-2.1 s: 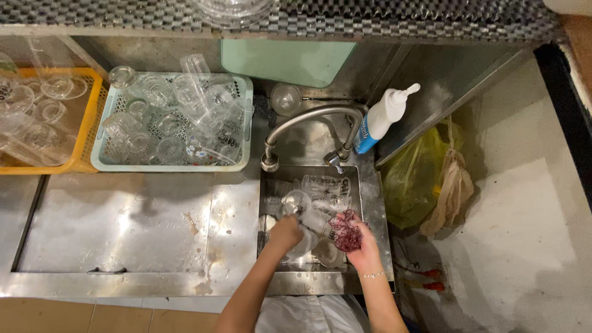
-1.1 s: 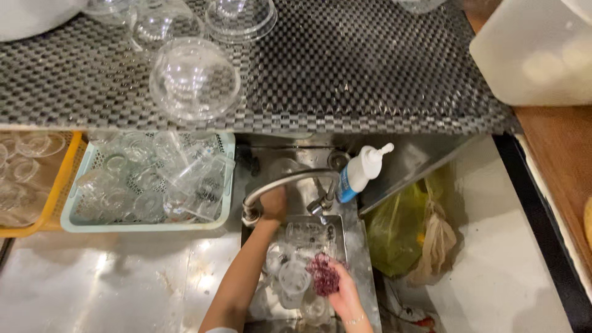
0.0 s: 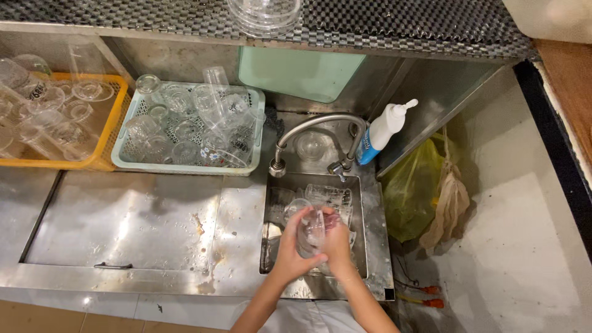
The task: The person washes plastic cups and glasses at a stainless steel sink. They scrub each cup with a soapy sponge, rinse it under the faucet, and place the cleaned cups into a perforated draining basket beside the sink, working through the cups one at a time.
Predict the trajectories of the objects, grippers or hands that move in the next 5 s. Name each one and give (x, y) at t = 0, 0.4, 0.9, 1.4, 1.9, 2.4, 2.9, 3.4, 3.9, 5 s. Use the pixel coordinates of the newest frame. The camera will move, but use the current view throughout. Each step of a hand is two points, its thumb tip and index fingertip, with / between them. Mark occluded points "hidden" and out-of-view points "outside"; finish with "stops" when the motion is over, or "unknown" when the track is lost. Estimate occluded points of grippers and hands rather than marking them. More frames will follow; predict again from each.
dark red mesh scrubber: (328, 222) (311, 218) (297, 221) (300, 224) (295, 229) (300, 225) (310, 220) (311, 220) (312, 214) (317, 225)
clear plastic dome lid: (312, 232) (300, 226) (299, 221) (301, 220) (298, 220) (300, 220) (304, 215) (311, 206) (310, 212) (316, 210)
left hand: (329, 257)/(307, 209) (281, 212)/(295, 205) (289, 215)/(300, 211) (293, 215)/(297, 200) (286, 216)/(300, 210) (292, 225)/(300, 209) (307, 233)/(310, 218) (293, 220)/(295, 200) (303, 221)/(311, 216) (307, 222)/(311, 221)
right hand: (315, 225)/(319, 211) (313, 230)/(317, 207) (297, 256)/(295, 227) (297, 243)/(298, 220) (297, 249)/(293, 225) (307, 244)/(292, 224) (320, 219)/(301, 194) (319, 205)/(318, 191) (316, 215)/(312, 196) (318, 213)/(316, 200)

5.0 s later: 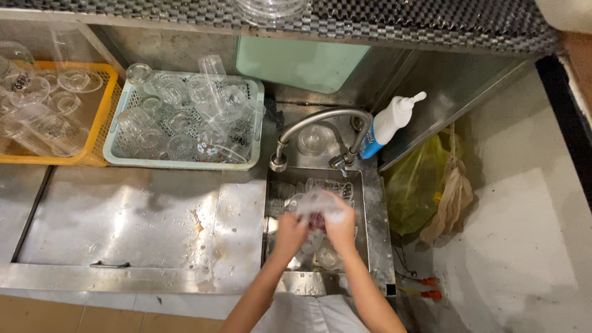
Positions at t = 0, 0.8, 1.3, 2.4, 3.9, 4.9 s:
dark red mesh scrubber: (317, 219) (306, 227) (315, 205) (318, 229) (312, 227) (306, 220)
clear plastic dome lid: (316, 204) (294, 206) (308, 219) (300, 205) (307, 204) (307, 208)
left hand: (308, 216)/(311, 215) (283, 200)/(285, 191) (316, 223)/(318, 210) (301, 200)/(300, 199) (301, 198)/(297, 181) (298, 212)/(300, 208)
right hand: (318, 207)/(317, 194) (310, 227)/(308, 200) (319, 189)/(312, 184) (315, 221)/(311, 205) (310, 227)/(309, 218) (317, 237)/(307, 211)

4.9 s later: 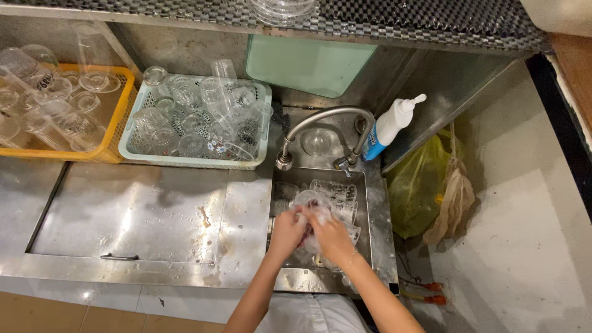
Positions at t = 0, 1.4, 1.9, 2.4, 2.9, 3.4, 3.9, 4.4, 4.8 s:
dark red mesh scrubber: (309, 222) (305, 236) (312, 222) (310, 221) (304, 239) (316, 225) (348, 208) (326, 210) (324, 198)
clear plastic dome lid: (311, 209) (310, 214) (312, 211) (312, 212) (308, 214) (310, 216) (313, 203) (305, 199) (308, 209)
left hand: (302, 213)/(303, 210) (301, 213)/(309, 196) (320, 230)/(318, 221) (315, 230)/(308, 205) (301, 218)/(304, 195) (304, 211)/(310, 194) (299, 206)/(301, 207) (307, 211)/(311, 208) (307, 218)/(311, 216)
right hand: (320, 239)/(311, 212) (311, 245)/(305, 235) (320, 240)/(320, 237) (320, 238)/(317, 233) (301, 252)/(300, 225) (303, 232)/(306, 214) (343, 204)/(349, 200) (320, 203)/(324, 184) (325, 184)/(321, 187)

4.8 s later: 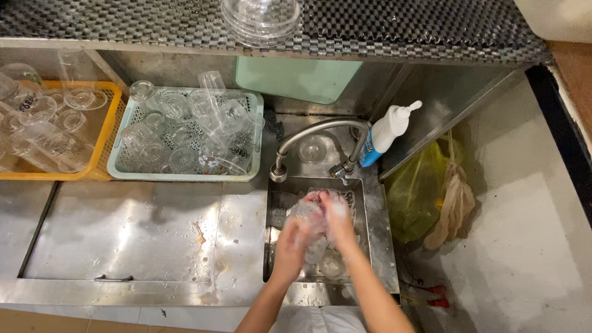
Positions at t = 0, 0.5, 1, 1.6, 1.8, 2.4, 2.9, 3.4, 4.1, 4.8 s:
dark red mesh scrubber: (322, 205) (317, 210) (320, 215) (306, 235) (324, 231) (297, 234) (303, 235) (317, 206) (328, 182) (316, 224)
clear plastic dome lid: (313, 150) (313, 150) (313, 150) (313, 150) (313, 150) (313, 150) (313, 150) (313, 150) (322, 170) (301, 201)
clear plastic dome lid: (306, 218) (302, 214) (299, 218) (303, 214) (297, 222) (305, 223) (310, 220) (293, 213) (280, 192) (280, 192)
left hand: (305, 227)/(309, 225) (293, 220)/(297, 212) (285, 223)/(288, 220) (297, 221)/(295, 195) (283, 218)/(293, 200) (291, 218)/(297, 207) (292, 212)/(302, 206) (283, 216)/(282, 203) (286, 215)/(277, 203) (304, 210)/(293, 186)
right hand: (322, 191)/(319, 195) (316, 191)/(304, 191) (316, 196)/(302, 194) (300, 240)/(301, 232) (313, 218)/(305, 218) (301, 235)/(297, 225) (296, 237)/(298, 224) (314, 202)/(310, 190) (321, 177)/(323, 176) (314, 220)/(314, 212)

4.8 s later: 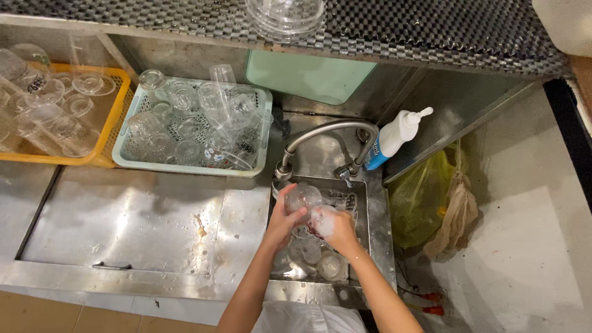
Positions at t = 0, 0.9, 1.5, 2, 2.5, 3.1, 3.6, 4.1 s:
dark red mesh scrubber: (316, 225) (334, 233) (318, 249) (313, 220) (314, 229) (355, 230) (311, 240) (313, 234)
clear plastic dome lid: (303, 201) (259, 203) (252, 207) stops
clear plastic dome lid: (311, 218) (311, 218) (309, 235) (311, 233) (313, 234) (314, 231) (315, 233) (312, 229)
left hand: (306, 210)/(295, 186) (253, 206)/(243, 195) (305, 215)/(304, 203) (305, 218)/(311, 204) (311, 226)/(314, 209) (295, 221)/(311, 207) (305, 217)/(312, 203) (308, 220)/(313, 207)
right hand: (315, 220)/(315, 213) (339, 219)/(337, 215) (314, 245)/(314, 235) (316, 251)/(309, 232) (311, 240)/(311, 222) (370, 211)/(359, 213) (315, 261)/(302, 225) (304, 244)/(307, 216)

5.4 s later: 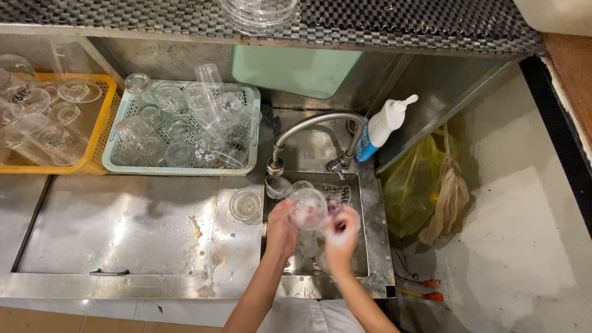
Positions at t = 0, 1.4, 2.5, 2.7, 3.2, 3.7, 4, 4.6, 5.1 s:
dark red mesh scrubber: (337, 217) (307, 202) (316, 205) (308, 219) (309, 218) (321, 212) (329, 219) (333, 210) (309, 224)
clear plastic dome lid: (306, 209) (301, 206) (304, 218) (288, 214) (287, 210) (298, 218) (299, 218) (306, 220) (310, 220)
left hand: (291, 202)/(300, 199) (298, 213)/(303, 213) (290, 212)/(296, 207) (277, 207)/(284, 197) (282, 206)/(285, 195) (275, 204)/(284, 202) (276, 200)/(287, 203) (292, 206)/(305, 201) (299, 211)/(304, 206)
right hand: (326, 216)/(336, 221) (301, 198)/(300, 192) (310, 195)/(306, 189) (303, 214)/(304, 205) (302, 214)/(304, 204) (315, 202)/(311, 195) (320, 213)/(318, 196) (330, 218)/(337, 198) (306, 237)/(303, 227)

